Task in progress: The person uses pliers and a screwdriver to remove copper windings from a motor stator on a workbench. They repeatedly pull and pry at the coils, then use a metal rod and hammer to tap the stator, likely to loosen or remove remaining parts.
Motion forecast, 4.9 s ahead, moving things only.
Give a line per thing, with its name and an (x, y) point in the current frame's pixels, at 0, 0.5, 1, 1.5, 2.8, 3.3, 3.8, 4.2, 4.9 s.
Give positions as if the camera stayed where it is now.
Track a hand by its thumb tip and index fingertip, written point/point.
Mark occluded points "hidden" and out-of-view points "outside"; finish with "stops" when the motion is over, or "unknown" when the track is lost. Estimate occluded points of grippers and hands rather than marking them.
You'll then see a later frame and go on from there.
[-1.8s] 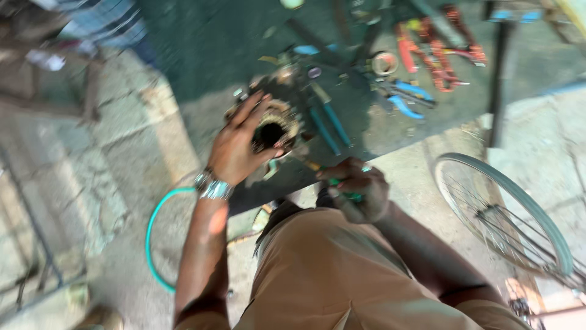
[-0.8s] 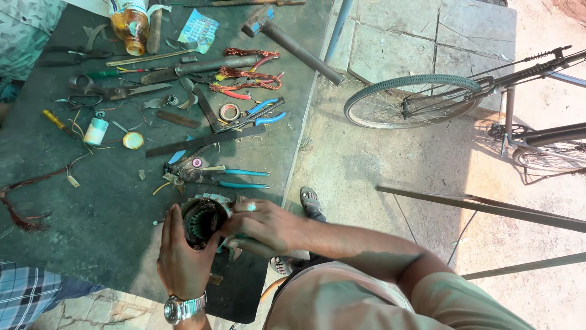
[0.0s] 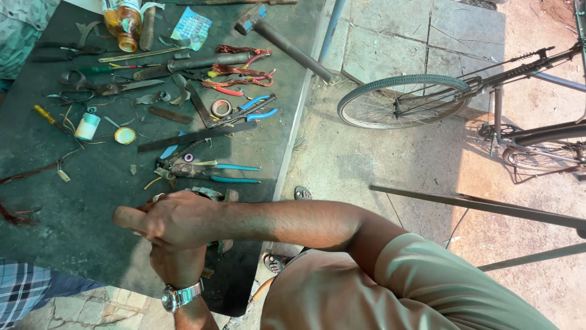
round metal motor stator: (200, 220) (192, 220) (191, 218) (194, 215) (211, 211) (197, 215) (197, 207) stops
green-handled screwdriver: hidden hidden hidden (178, 195) (224, 148) (220, 145) stops
large teal-handled pliers: (215, 171) (215, 171) (215, 171) (215, 171) (215, 171) (215, 171) (229, 156) (235, 146) (212, 204)
left hand: (202, 219)/(171, 206) (199, 220)/(184, 194) (205, 218)/(186, 201) (209, 214)/(201, 204) (216, 218)/(208, 218) (209, 214)/(203, 222) (211, 225)/(183, 225) (220, 216)/(190, 216) (234, 211)/(210, 213)
right hand: (142, 231)/(130, 221) (172, 237)/(157, 220) (172, 213)/(169, 193) (171, 211)/(168, 190) (245, 151)/(238, 145) (238, 174)/(225, 156) (242, 150)/(241, 155) (270, 147)/(262, 147) (229, 172)/(221, 173)

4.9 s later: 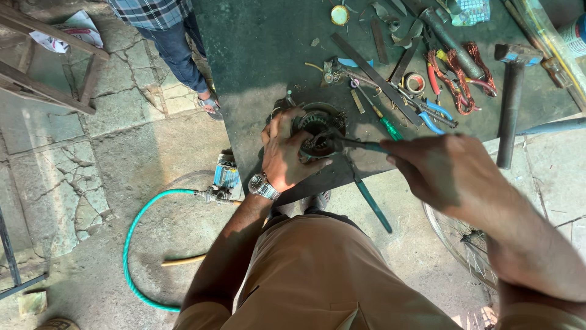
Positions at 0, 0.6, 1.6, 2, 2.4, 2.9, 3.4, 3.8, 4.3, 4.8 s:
large teal-handled pliers: (355, 160) (333, 152) (344, 181) (345, 179) (349, 190) (346, 180) (351, 167) (348, 164) (347, 165) (357, 170)
left hand: (326, 166)/(312, 143) (327, 164)/(311, 143) (357, 208)/(344, 150) (365, 194)/(364, 169) (360, 193)/(359, 152) (344, 177)/(338, 140) (349, 193)/(353, 140) (320, 283)/(313, 269) (291, 208)/(301, 197) (318, 103)/(310, 97)
right hand: (392, 159)/(381, 149) (359, 127)/(358, 127) (355, 176)/(337, 170) (357, 189)/(342, 184) (352, 250)/(394, 190) (363, 199)/(352, 156) (391, 178)/(369, 185) (385, 189)/(367, 191) (385, 199)/(364, 196) (369, 223)/(374, 208)

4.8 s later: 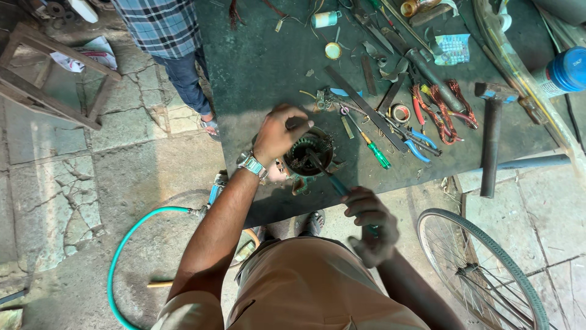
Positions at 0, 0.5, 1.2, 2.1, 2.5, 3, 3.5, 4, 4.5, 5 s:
large teal-handled pliers: (338, 185) (317, 114) (327, 139) (345, 173) (351, 175) (353, 186) (348, 190) (346, 172) (340, 173) (351, 186)
left hand: (310, 125)/(303, 120) (284, 107)/(286, 98) (288, 114)/(291, 121) (317, 134)/(304, 125) (307, 137)/(297, 132) (309, 135)/(298, 132) (309, 136)/(300, 132) (297, 126)/(295, 132) (309, 132)/(297, 127) (308, 134)/(296, 132)
right hand: (349, 236)/(356, 223) (312, 73)/(318, 82) (317, 117)/(327, 121) (363, 196)/(366, 176) (363, 206)/(375, 199) (375, 217)/(375, 215) (364, 214)/(375, 223) (348, 184)/(348, 190) (375, 186)/(366, 168) (377, 218)/(360, 200)

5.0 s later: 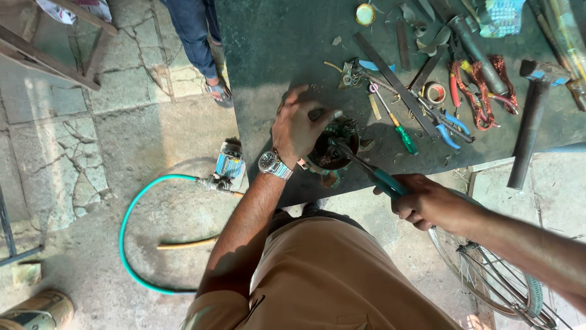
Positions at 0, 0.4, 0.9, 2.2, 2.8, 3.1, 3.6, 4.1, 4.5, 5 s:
round metal motor stator: (331, 144) (327, 146) (328, 147) (318, 146) stops
green-handled screwdriver: (395, 122) (395, 122) (395, 122) (395, 122) (395, 122) (395, 122) (392, 125) (465, 150) (371, 153) (365, 171)
large teal-handled pliers: (377, 175) (412, 169) (376, 140) (369, 125) stops
left hand: (337, 115)/(323, 110) (334, 119)/(319, 114) (333, 114)/(321, 106) (334, 178)/(327, 156) (334, 181)/(321, 171) (335, 179)/(323, 168) (335, 176)/(325, 166) (303, 131)/(288, 114) (322, 106)/(311, 110) (332, 119)/(317, 115)
right hand: (402, 212)/(384, 189) (393, 197)/(391, 185) (377, 168)/(373, 152) (324, 155)/(330, 105) (331, 144)/(335, 106) (332, 141)/(341, 98) (399, 144)/(404, 126) (493, 154)/(501, 142) (370, 144)/(389, 133) (370, 170)/(386, 167)

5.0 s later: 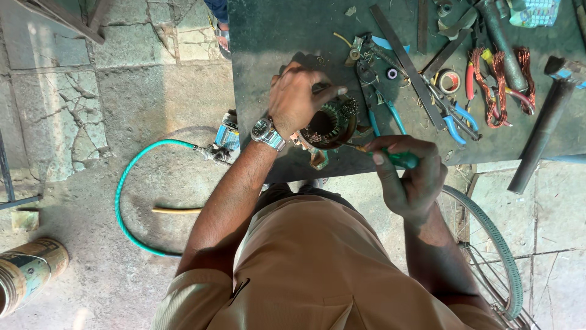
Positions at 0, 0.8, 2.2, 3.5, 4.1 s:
green-handled screwdriver: (372, 151) (371, 166) (424, 89) stops
large teal-handled pliers: (377, 103) (377, 103) (377, 103) (413, 162) (350, 147)
left hand: (344, 93)/(328, 88) (341, 94)/(323, 88) (322, 68)/(316, 78) (325, 74)/(320, 81) (324, 73)/(318, 78)
right hand: (378, 151)/(396, 149) (374, 172)/(394, 167) (375, 139)/(397, 114) (456, 203)/(452, 172) (378, 106)/(370, 121)

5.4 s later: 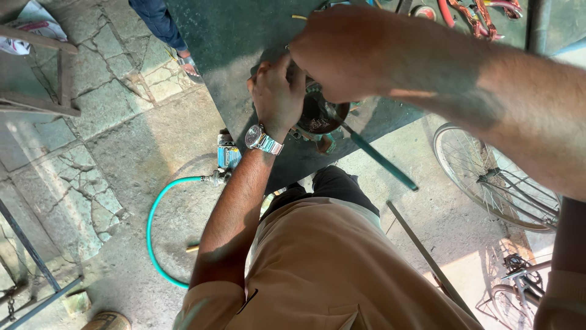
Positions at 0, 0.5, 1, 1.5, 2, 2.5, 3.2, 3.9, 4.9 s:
round metal motor stator: (319, 108) (316, 102) (318, 111) (332, 110) (345, 105) (337, 105) (324, 111) (321, 109) (323, 114)
large teal-handled pliers: (348, 124) (356, 134) (352, 134) (366, 113) (376, 98) (398, 118) (320, 70) (381, 130) (384, 147)
left hand: (302, 66)/(299, 60) (298, 61)/(295, 64) (367, 173)/(340, 82) (382, 129)/(353, 80) (377, 110)/(346, 85) (350, 115)/(332, 86) (284, 60)/(287, 54) (312, 67)/(292, 71) (338, 77)/(299, 80)
right hand: (342, 75)/(340, 75) (367, 120)/(361, 111) (370, 99)/(348, 87) (425, 175)/(395, 40) (393, 84)/(361, 80) (447, 138)/(426, 146) (277, 10)/(292, 22) (413, 162)/(413, 156) (412, 192)/(422, 187)

